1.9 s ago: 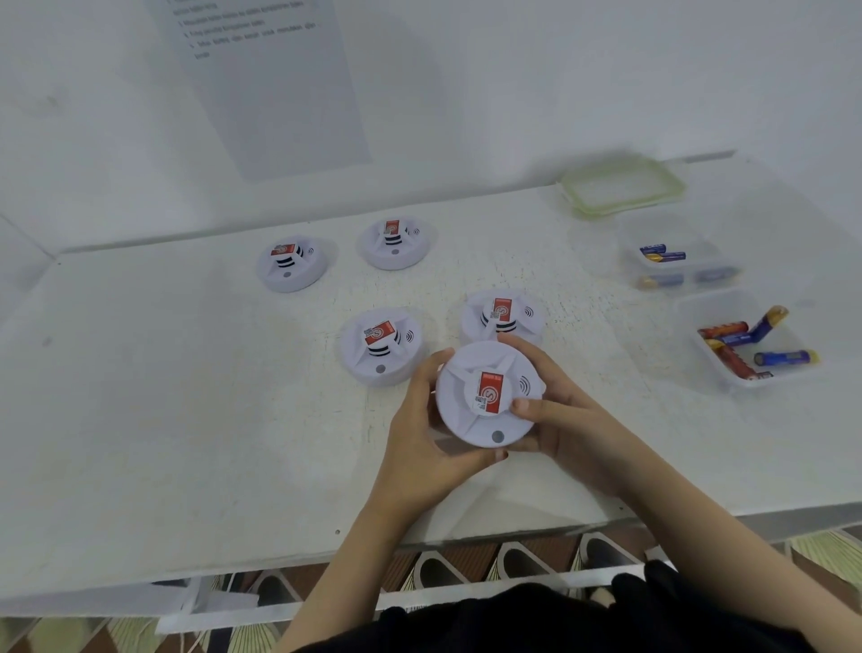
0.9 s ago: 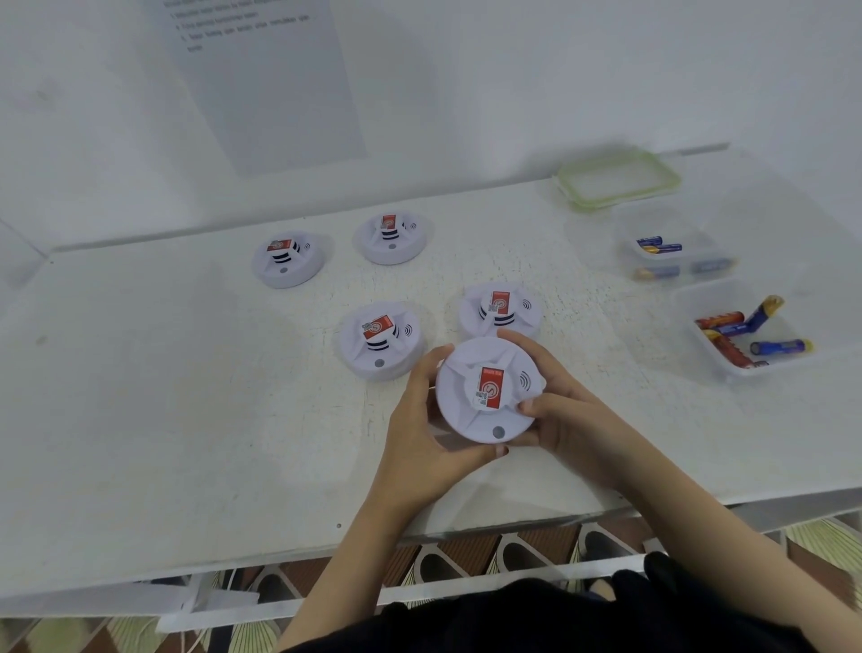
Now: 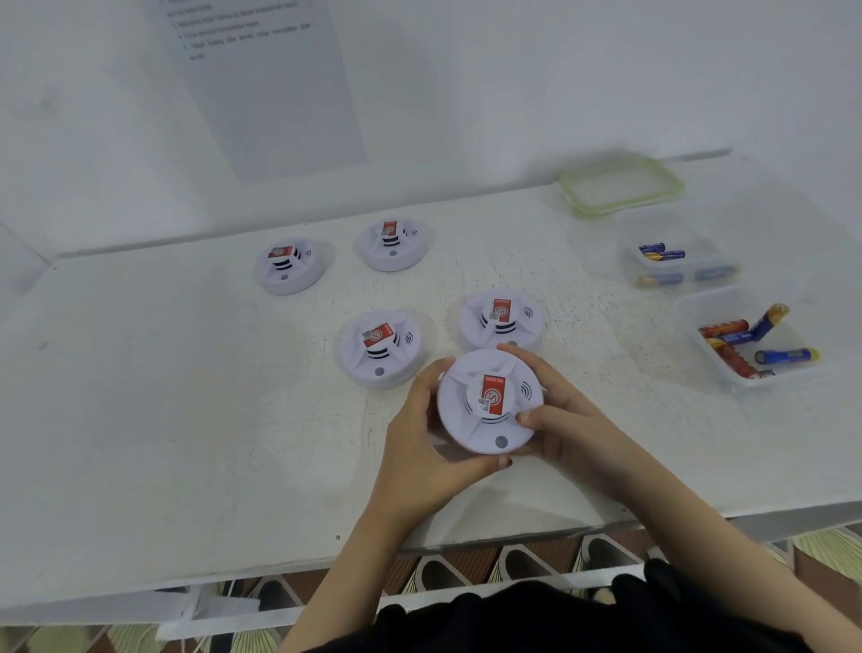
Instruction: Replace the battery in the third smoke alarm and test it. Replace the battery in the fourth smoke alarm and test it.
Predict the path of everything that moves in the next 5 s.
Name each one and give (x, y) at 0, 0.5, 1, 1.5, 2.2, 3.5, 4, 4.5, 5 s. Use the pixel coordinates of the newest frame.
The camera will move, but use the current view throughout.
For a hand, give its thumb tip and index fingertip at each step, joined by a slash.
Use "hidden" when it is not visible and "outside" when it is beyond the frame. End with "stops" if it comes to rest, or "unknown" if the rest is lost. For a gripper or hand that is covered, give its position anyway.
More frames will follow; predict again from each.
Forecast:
white smoke alarm: (490, 401) (493, 303) (486, 228) (483, 238) stops
white smoke alarm: (392, 242) (392, 242) (392, 242) (392, 242) (392, 239) (487, 329) (488, 346) (494, 356) (489, 369)
white mounting plate: hidden hidden hidden hidden hidden (486, 318) (487, 338) (493, 349) (490, 361)
left hand: (510, 454)/(463, 364) (507, 364)/(463, 269) (479, 257)/(468, 220) (428, 240)/(424, 210) (334, 317)/(335, 300) (497, 382)/(454, 269) (492, 406)/(462, 290) (490, 416)/(481, 299) (487, 427)/(485, 310)
right hand: (517, 421)/(493, 352) (511, 351)/(495, 263) (503, 260)/(492, 219) (491, 219)/(481, 189) (373, 239)/(395, 215) (506, 277)/(475, 260) (496, 372)/(477, 291) (508, 382)/(474, 306) (502, 396)/(468, 320)

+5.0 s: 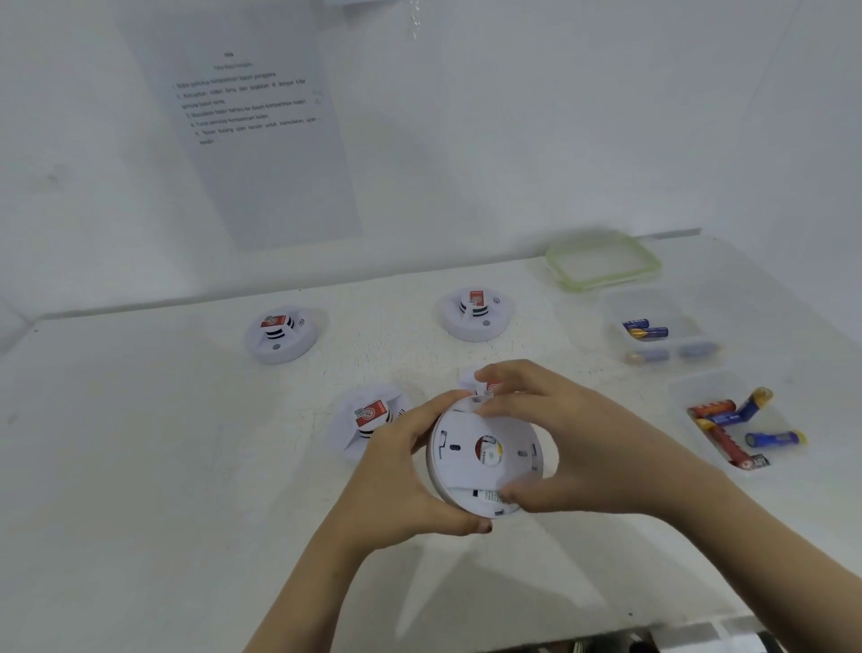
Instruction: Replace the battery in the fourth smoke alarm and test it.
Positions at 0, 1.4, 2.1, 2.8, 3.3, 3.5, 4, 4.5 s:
white smoke alarm: (485, 455) (593, 406) (718, 377) (756, 355) (770, 351) (775, 354) (775, 335) (776, 331)
white mounting plate: (488, 452) (557, 494) stops
red battery: hidden (579, 407) (704, 381) (744, 357) (754, 356) (761, 359) (763, 339) (775, 333)
blue and yellow battery: hidden (553, 409) (672, 386) (710, 365) (722, 364) (727, 366) (725, 349) (727, 344)
left hand: (485, 523)/(481, 399) (606, 473)/(555, 366) (727, 454)/(671, 345) (764, 417)/(710, 324) (777, 409)/(726, 326) (782, 410)/(729, 329) (768, 393)/(719, 316) (773, 389)/(722, 312)
right hand: (501, 495)/(465, 410) (595, 422)/(572, 362) (710, 381)/(686, 350) (740, 372)/(712, 322) (749, 364)/(724, 332) (748, 371)/(732, 336) (767, 349)/(727, 312) (754, 350)/(738, 316)

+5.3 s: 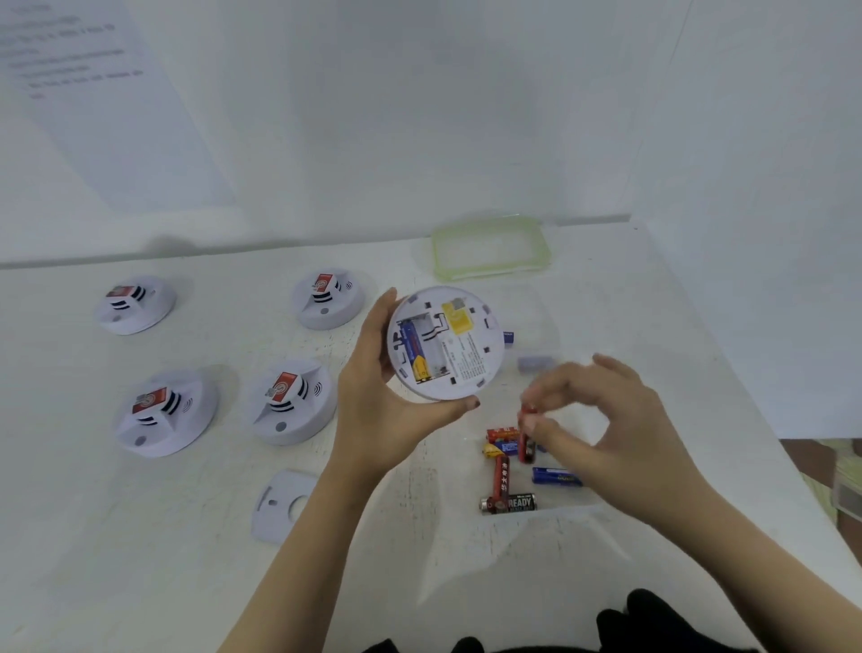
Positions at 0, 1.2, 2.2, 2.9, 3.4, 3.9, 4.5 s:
white smoke alarm: (444, 342) (519, 403) (508, 396) (471, 371) (479, 372) (426, 327) (416, 317)
red battery: (525, 434) (533, 484) stops
blue and yellow battery: (414, 350) (488, 402) (485, 397) (544, 406) (549, 438) stops
blue and yellow battery: (480, 326) (480, 326) (480, 326) (480, 326) (480, 326) (480, 326) (493, 308)
left hand: (475, 406)/(405, 302) (521, 470)/(488, 343) (515, 459)/(488, 334) (489, 440)/(439, 321) (492, 436)/(446, 322) (459, 384)/(402, 287) (442, 365)/(390, 280)
right hand: (521, 418)/(525, 408) (498, 426)/(505, 334) (509, 419)/(489, 341) (566, 394)/(541, 385) (516, 385)/(515, 325) (505, 313)/(490, 312) (494, 317)/(468, 296)

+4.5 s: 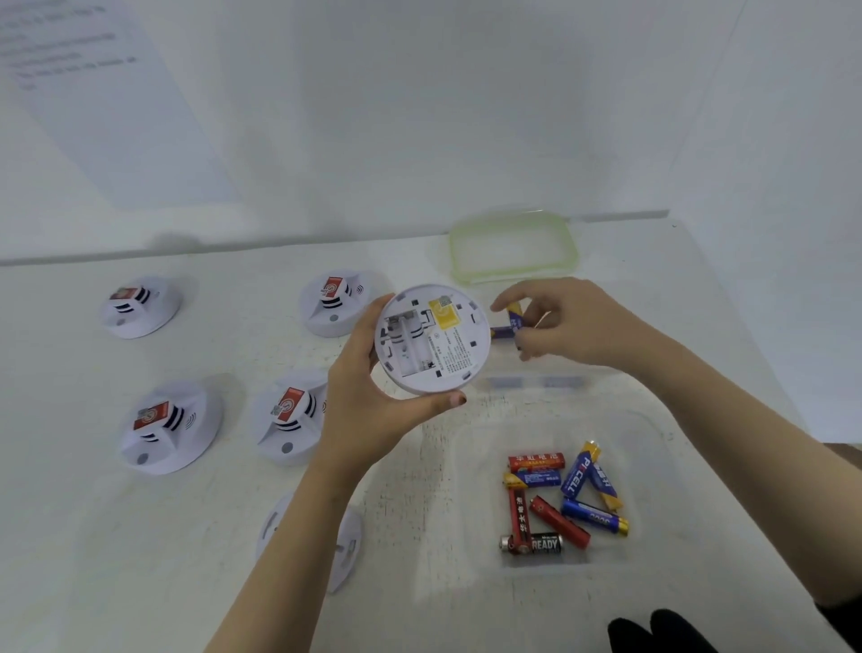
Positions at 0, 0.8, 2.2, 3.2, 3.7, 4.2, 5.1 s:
white smoke alarm: (432, 339) (490, 353) (458, 329) (473, 338) (487, 356) (466, 389) (285, 431)
blue and yellow battery: (517, 323) (484, 353) (453, 336) (468, 339) (480, 370) (425, 451) (15, 508)
blue and yellow battery: (501, 333) hidden hidden (524, 297) (481, 345) (427, 404) (245, 432)
left hand: (461, 396)/(404, 296) (520, 419)/(465, 294) (483, 386)/(425, 283) (500, 395)/(446, 291) (503, 401)/(466, 315) (486, 449)/(443, 340) (320, 497)/(280, 373)
right hand: (519, 334)/(490, 310) (480, 345)/(464, 302) (552, 361)/(545, 365) (527, 304)/(527, 290) (465, 402)/(465, 384) (430, 436)/(420, 389) (261, 458)/(222, 428)

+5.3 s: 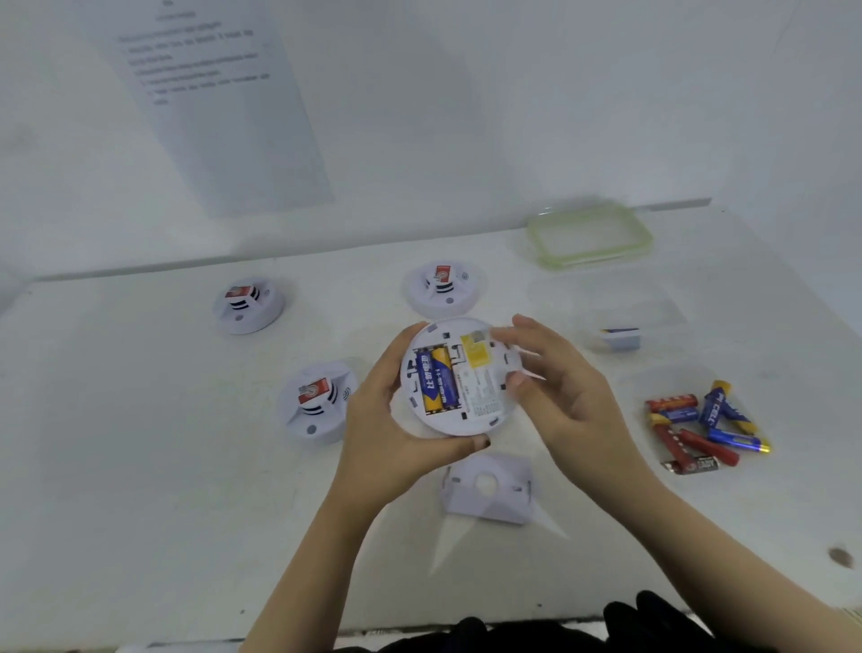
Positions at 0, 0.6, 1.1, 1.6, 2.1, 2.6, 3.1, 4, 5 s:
white smoke alarm: (461, 376) (357, 436) (376, 435) (373, 421) (376, 421) (387, 421) (380, 418) (389, 419) (395, 435)
white mounting plate: (486, 486) (483, 480) (376, 443) (368, 420) (372, 419) (379, 420) (374, 415) (383, 415) (396, 431)
blue and yellow battery: (446, 376) (342, 435) hidden hidden hidden hidden hidden hidden hidden
blue and yellow battery: (428, 380) (324, 439) hidden hidden hidden hidden hidden hidden hidden
left hand: (484, 436)/(439, 336) (376, 496)/(339, 384) (377, 505)/(352, 382) (380, 486)/(359, 366) (372, 488)/(368, 364) (384, 487)/(377, 367) (388, 484)/(371, 362) (399, 482)/(385, 367) (396, 499)/(387, 377)
right hand: (510, 378)/(488, 338) (465, 514)/(479, 454) (365, 484)/(368, 401) (361, 458)/(351, 381) (383, 447)/(367, 383) (382, 466)/(371, 379) (371, 453)/(375, 377) (363, 451)/(378, 374) (386, 479)/(408, 398)

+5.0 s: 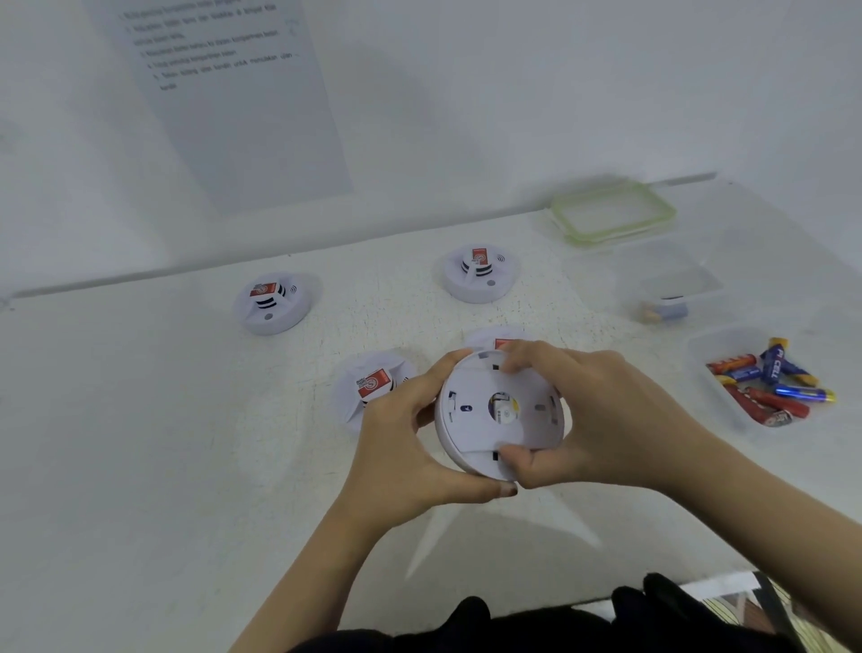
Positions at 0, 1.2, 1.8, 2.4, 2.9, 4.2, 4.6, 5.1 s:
white smoke alarm: (500, 413) (492, 380) (510, 368) (504, 376) (507, 383) (480, 395) stops
white mounting plate: (504, 408) (503, 375) hidden hidden hidden hidden hidden hidden
left hand: (503, 481)/(482, 355) (525, 436)/(491, 319) (525, 430)/(471, 320) (465, 419)/(448, 350) (453, 361)/(457, 344) (488, 460)/(460, 344) stops
right hand: (509, 457)/(504, 375) (487, 415)/(483, 324) (568, 366)/(504, 346) (530, 391)/(521, 342) (527, 372)/(516, 344) (492, 443)/(489, 345) stops

